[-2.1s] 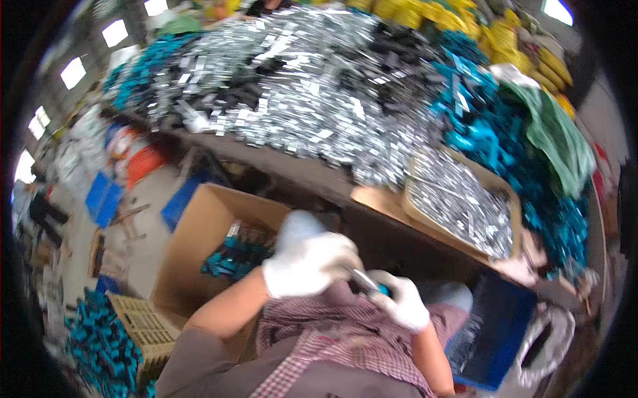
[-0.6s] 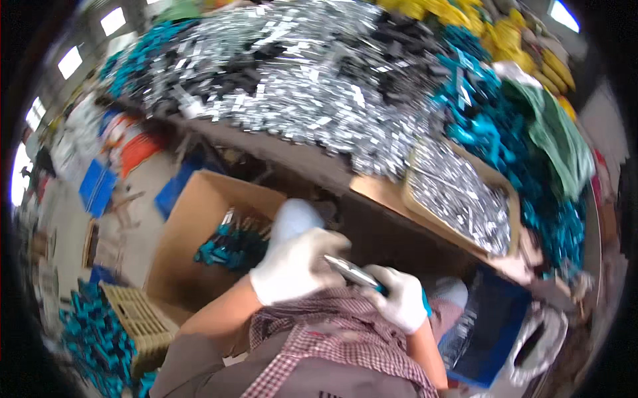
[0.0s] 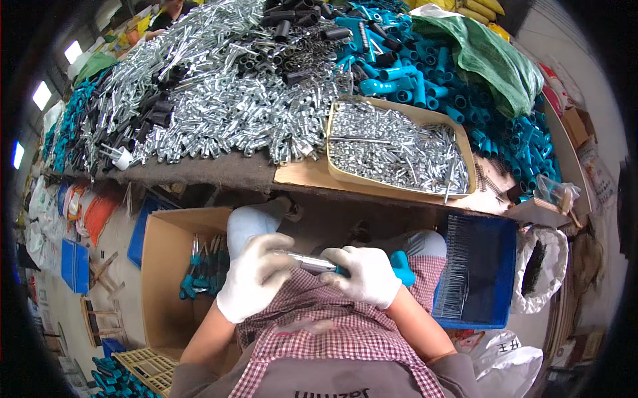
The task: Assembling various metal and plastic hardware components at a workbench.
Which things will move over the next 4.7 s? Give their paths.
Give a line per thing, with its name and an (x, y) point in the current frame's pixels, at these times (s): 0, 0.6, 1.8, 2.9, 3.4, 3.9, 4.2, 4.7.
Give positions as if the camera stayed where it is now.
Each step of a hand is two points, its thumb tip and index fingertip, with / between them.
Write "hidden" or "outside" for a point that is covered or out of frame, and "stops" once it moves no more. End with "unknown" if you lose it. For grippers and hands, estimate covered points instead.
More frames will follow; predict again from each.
teal and black assembled tool with metal tip: (344, 269) (347, 267) (319, 277) (336, 266) (326, 255) (340, 252) (340, 247) (342, 255)
left hand: (290, 273)/(292, 255) (292, 277)/(303, 263) (317, 280)/(316, 257) (340, 270)/(332, 260) (328, 266)/(324, 260) (336, 263)/(331, 260) (337, 254)/(334, 249) (339, 263)/(335, 260)
right hand: (324, 280)/(327, 255) (327, 278)/(331, 254) (318, 266)/(320, 267) (333, 250)/(330, 255) (324, 236)/(323, 233) (336, 234)/(333, 230) (336, 230)/(335, 224) (337, 240)/(334, 235)

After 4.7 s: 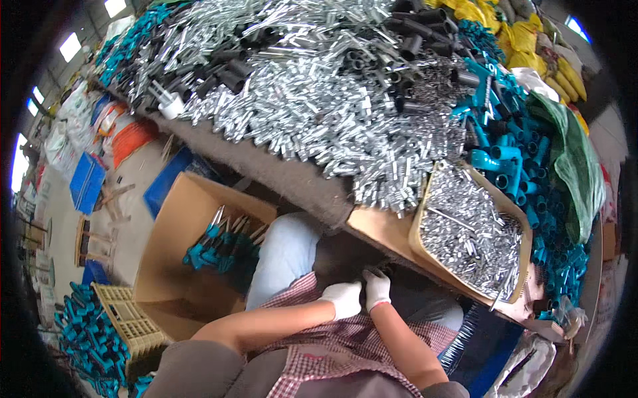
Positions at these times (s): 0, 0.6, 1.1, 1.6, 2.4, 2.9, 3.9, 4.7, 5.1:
teal and black assembled tool with metal tip: (363, 292) (353, 287) (346, 298) (339, 290) (350, 287) (348, 285) (163, 268) hidden hidden
left hand: (358, 301)/(355, 295) (356, 301)/(352, 292) (355, 305)/(352, 307) (338, 307)/(335, 295) (351, 298)/(346, 289) (349, 296)/(345, 286) (137, 288)/(143, 273) (303, 183)/(307, 164) (403, 110)/(400, 81)
right hand: (364, 273)/(362, 267) (355, 270)/(359, 266) (348, 273)/(339, 274) (338, 268)/(335, 265) (358, 264)/(359, 262) (353, 261)/(353, 258) (385, 300)/(380, 294) (423, 257)/(418, 238) (451, 134)/(462, 110)

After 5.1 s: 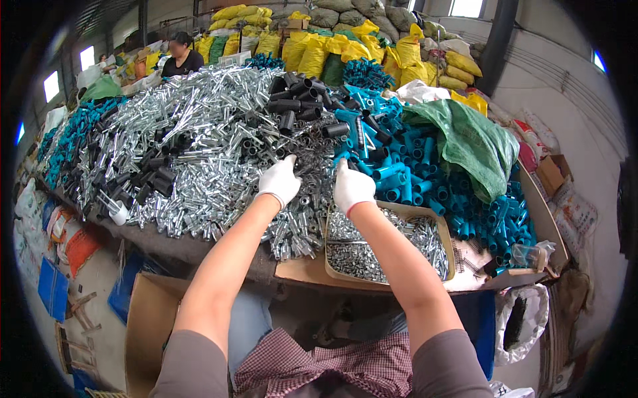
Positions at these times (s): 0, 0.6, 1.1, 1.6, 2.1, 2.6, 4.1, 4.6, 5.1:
silver metal tube: hidden hidden hidden hidden (301, 315) (309, 334) (308, 339) (299, 322) (317, 345)
flat metal lever piece: hidden (360, 172) (388, 187) (374, 268) (358, 303) (367, 321) hidden hidden hidden
left hand: (300, 179)/(292, 156) (269, 166)/(267, 164) (280, 162)/(277, 161) (273, 161)/(271, 162) (281, 315)/(291, 307) (293, 335)/(300, 332) (323, 348)/(317, 331) (282, 316)/(278, 295) (307, 349)/(308, 326)
right hand: (341, 182)/(345, 159) (355, 187)/(373, 164) (388, 200)/(389, 186) (384, 260)/(372, 255) (365, 300)/(355, 291) (376, 320)/(363, 308) (395, 273)/(399, 263) (352, 339)/(347, 335) (338, 356)/(343, 323)

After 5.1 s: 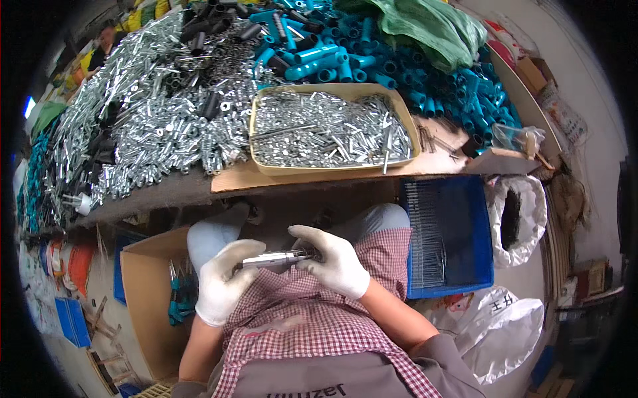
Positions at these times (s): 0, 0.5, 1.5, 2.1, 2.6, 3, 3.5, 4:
silver metal tube: (267, 260) (294, 277) (291, 270) (292, 247) (242, 250) (243, 265) (267, 283) (275, 278)
thin metal rod: hidden hidden hidden (350, 237) (270, 268) (313, 236) (303, 263) hidden
left hand: (253, 267)/(251, 239) (303, 287)/(304, 273) (293, 277)/(296, 262) (293, 265)/(290, 238) (242, 272)/(232, 248) (249, 282)/(238, 255) (271, 299)/(269, 273) (274, 293)/(273, 268)
right hand: (299, 269)/(293, 228) (303, 287)/(292, 251) (412, 201)/(410, 200) (367, 234)/(363, 222) (276, 273)/(272, 263) (329, 240)/(328, 235) (296, 275)/(296, 262) (301, 253)/(287, 256)

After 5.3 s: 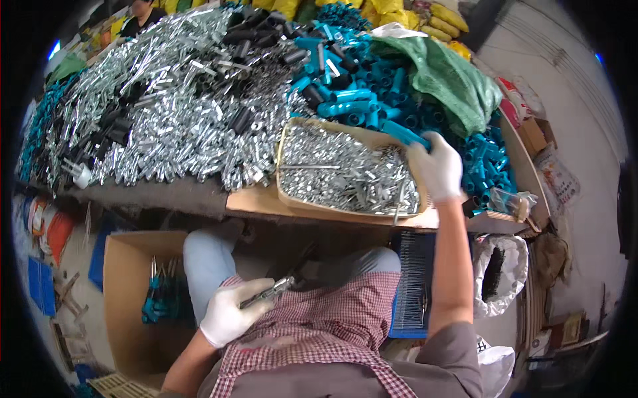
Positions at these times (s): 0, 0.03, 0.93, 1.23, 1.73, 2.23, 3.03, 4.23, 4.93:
teal plastic slotted housing: (406, 135) (405, 147) (290, 318) (291, 313) (297, 299) (272, 305) (269, 301) (306, 286) (282, 285)
left hand: (272, 305)/(270, 282) (272, 303)/(269, 281) (293, 337)/(294, 303) (301, 328)/(304, 298) (293, 320)/(290, 291) (274, 320)/(270, 301) (269, 316)/(263, 303) (290, 304)/(296, 279) (274, 305)/(271, 275)
right hand: (417, 149)/(420, 145) (420, 156)/(420, 152) (299, 322)/(294, 303) (301, 309)/(294, 290) (355, 195)/(357, 189) (296, 300)/(294, 294) (289, 299)/(286, 294) (299, 296)/(304, 279) (331, 170)/(329, 163)

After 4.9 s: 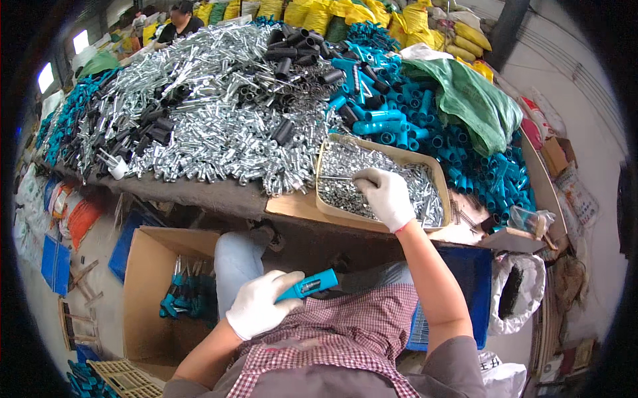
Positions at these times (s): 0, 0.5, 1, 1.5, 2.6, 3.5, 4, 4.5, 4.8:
teal plastic slotted housing: (309, 286) (302, 289) (305, 291) (312, 285) (309, 264) (279, 260) (284, 243) (289, 253) (288, 260)
left hand: (300, 304)/(300, 276) (300, 301)/(308, 255) (308, 305)/(307, 271) (301, 306)/(300, 279) (295, 290)/(296, 267) (262, 277)/(280, 267) (275, 260)/(280, 246) (275, 267)/(290, 260) (274, 269)/(288, 260)
right hand: (359, 183)/(358, 176) (314, 286)/(312, 276) (323, 296)/(317, 278) (360, 195)/(364, 192) (306, 283)/(314, 275) (274, 276)/(273, 255) (267, 254)/(278, 239) (377, 113)/(378, 105) (373, 127)/(375, 120)

